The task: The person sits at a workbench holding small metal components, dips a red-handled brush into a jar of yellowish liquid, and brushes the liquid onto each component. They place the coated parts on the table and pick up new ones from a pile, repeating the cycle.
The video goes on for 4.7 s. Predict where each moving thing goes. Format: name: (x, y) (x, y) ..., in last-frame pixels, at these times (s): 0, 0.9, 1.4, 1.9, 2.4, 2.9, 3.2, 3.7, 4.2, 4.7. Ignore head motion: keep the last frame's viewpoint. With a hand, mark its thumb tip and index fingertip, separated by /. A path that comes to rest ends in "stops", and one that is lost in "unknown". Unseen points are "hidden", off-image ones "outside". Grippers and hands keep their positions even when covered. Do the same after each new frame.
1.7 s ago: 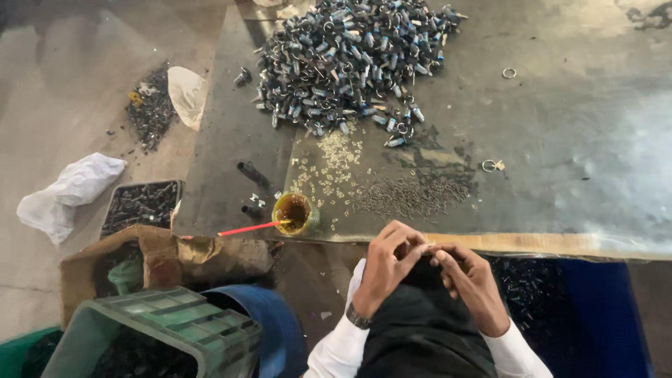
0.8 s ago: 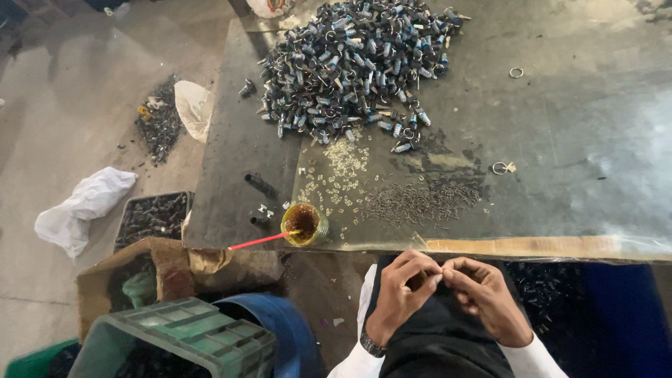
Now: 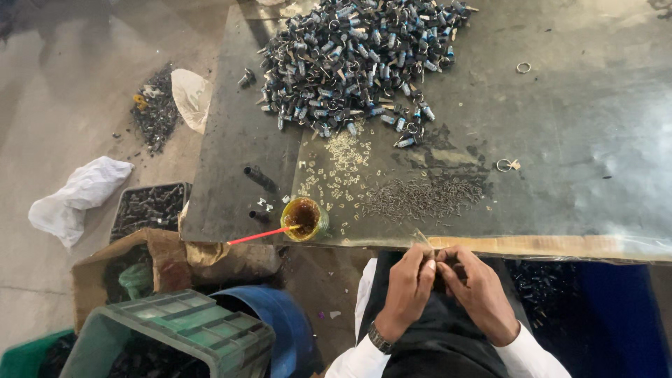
small metal lock cylinder with key: (405, 142) (405, 142) (405, 142) (420, 130) (435, 118) (507, 244) (494, 268) (483, 281) (460, 273) (461, 262)
left hand: (429, 260)/(430, 260) (413, 253)/(415, 255) (424, 269)/(424, 266) unknown
right hand: (440, 267)/(441, 259) (478, 240)/(484, 233) (457, 170)/(464, 165) (425, 129)/(415, 119) (436, 132)/(433, 118) (519, 246)/(501, 239) (499, 267)/(485, 254) (476, 277)/(473, 260) (468, 263)/(454, 254) (466, 272)/(463, 270)

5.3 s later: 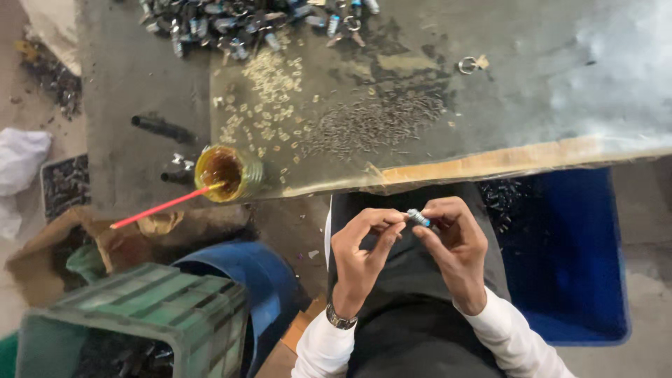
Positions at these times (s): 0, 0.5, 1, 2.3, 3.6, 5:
red-handled brush: (168, 205) (168, 205) (168, 205) (232, 231) (326, 241) (190, 217)
small metal lock cylinder with key: (418, 217) (412, 220) (408, 222) (385, 235) (399, 219) hidden
left hand: (400, 225)/(398, 217) (402, 226)/(399, 218) (400, 227)/(395, 220) (201, 245)/(211, 237) (307, 249)/(301, 242) outside
right hand: (415, 229)/(426, 214) (414, 231)/(425, 222) (412, 233)/(418, 228) (394, 242)/(407, 234) (406, 226)/(421, 224) (520, 213)/(535, 202)

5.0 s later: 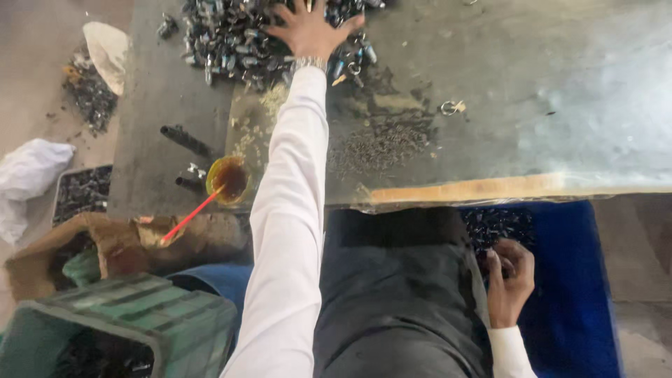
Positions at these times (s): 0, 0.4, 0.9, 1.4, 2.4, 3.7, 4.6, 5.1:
small metal lock cylinder with key: hidden hidden hidden hidden (412, 264) (399, 258) (392, 255) (390, 256)
left hand: (374, 15)/outside (389, 49)/(357, 19) (356, 77)/(376, 60) (408, 104)/(393, 93) (409, 208)/(404, 176) (385, 258)/(384, 250) (384, 254)/(381, 244) (382, 255)/(379, 247)
right hand: (490, 239)/(504, 229) (504, 239)/(517, 228) (469, 250)/(475, 242) (459, 250)/(462, 243) (411, 268)/(400, 272) (405, 269)/(398, 266) (401, 262)/(390, 258) (399, 264)/(389, 259)

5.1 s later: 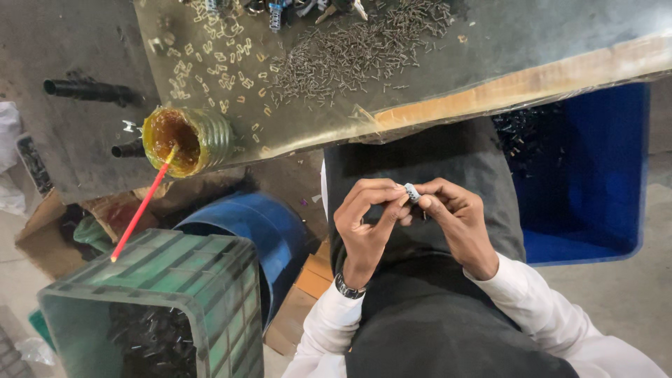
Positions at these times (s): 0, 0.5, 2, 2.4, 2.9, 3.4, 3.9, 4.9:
red-handled brush: (145, 203) (145, 203) (310, 207) (309, 204) (182, 232) (161, 206) stops
small metal lock cylinder with key: (412, 194) (412, 205) (394, 189) (394, 190) (452, 164) hidden hidden hidden
left hand: (403, 198)/(398, 190) (406, 212)/(396, 202) (292, 210)/(294, 204) (294, 209)/(296, 203) (161, 246)/(165, 240) (271, 115)/(255, 107) (261, 28)/(243, 30) outside
right hand: (422, 199)/(409, 193) (425, 207)/(417, 200) (405, 194)/(397, 189) (407, 195)/(398, 189) (466, 172)/(458, 165) (574, 115)/(592, 100) (462, 188)/(469, 172) (424, 175)/(422, 158)

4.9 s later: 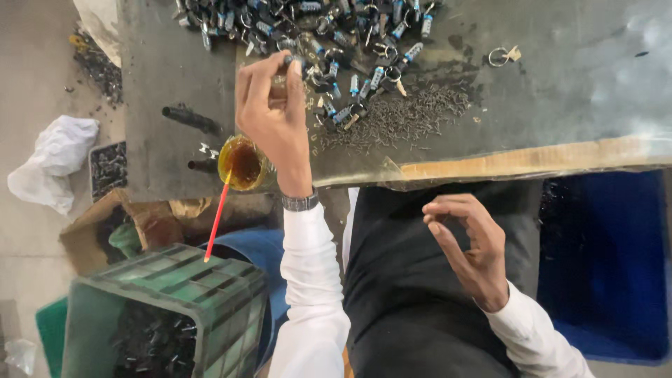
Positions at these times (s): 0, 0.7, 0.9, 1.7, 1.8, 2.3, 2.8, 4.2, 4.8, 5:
red-handled brush: (219, 213) (219, 213) (219, 213) (219, 213) (219, 213) (212, 206) (233, 216) stops
metal lock cylinders with linked key rings: (293, 63) (360, 182) (382, 200) (431, 233) (435, 230) (413, 224) (425, 226) (427, 223) (428, 224) (423, 229)
left hand: (296, 67)/(288, 57) (347, 183)/(347, 167) (374, 206)/(372, 190) (364, 200)/(362, 190) (331, 195)/(325, 184) (215, 213)/(201, 208) (243, 263)/(208, 274) (417, 227)/(411, 218) (419, 229)/(412, 222) (391, 221)/(392, 219)
right hand: (433, 221)/(433, 206) (392, 227)/(403, 163) (400, 238)/(403, 174) (430, 236)/(418, 234) (434, 236)/(424, 233) (416, 229)/(407, 236) (427, 233)/(420, 238) (431, 236)/(427, 228) stops

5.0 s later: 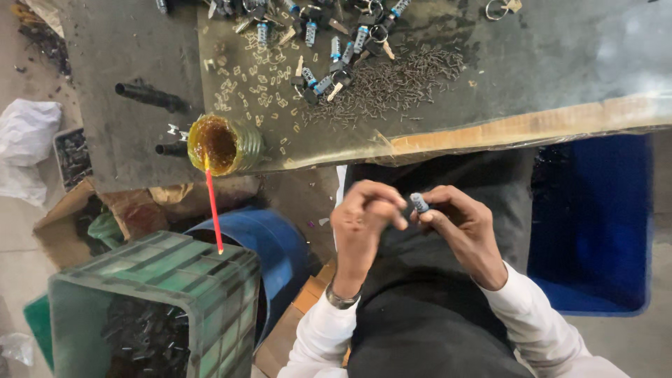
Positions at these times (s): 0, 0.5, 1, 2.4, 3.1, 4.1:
red-handled brush: (213, 205) (210, 195) (179, 222) (306, 205) (174, 201) (185, 190)
metal lock cylinders with linked key rings: (419, 204) (405, 186) (391, 186) (392, 185) (413, 165) (442, 196)
left hand: (386, 199)/(387, 197) (232, 199)/(190, 203) (179, 229)/(177, 224) (289, 212)/(290, 204) (174, 213)/(154, 213) (395, 204)/(391, 193)
right hand: (424, 212)/(421, 202) (409, 193)/(397, 190) (397, 194)/(385, 191) (397, 196)/(386, 187) (417, 173)/(402, 166) (468, 206)/(468, 189)

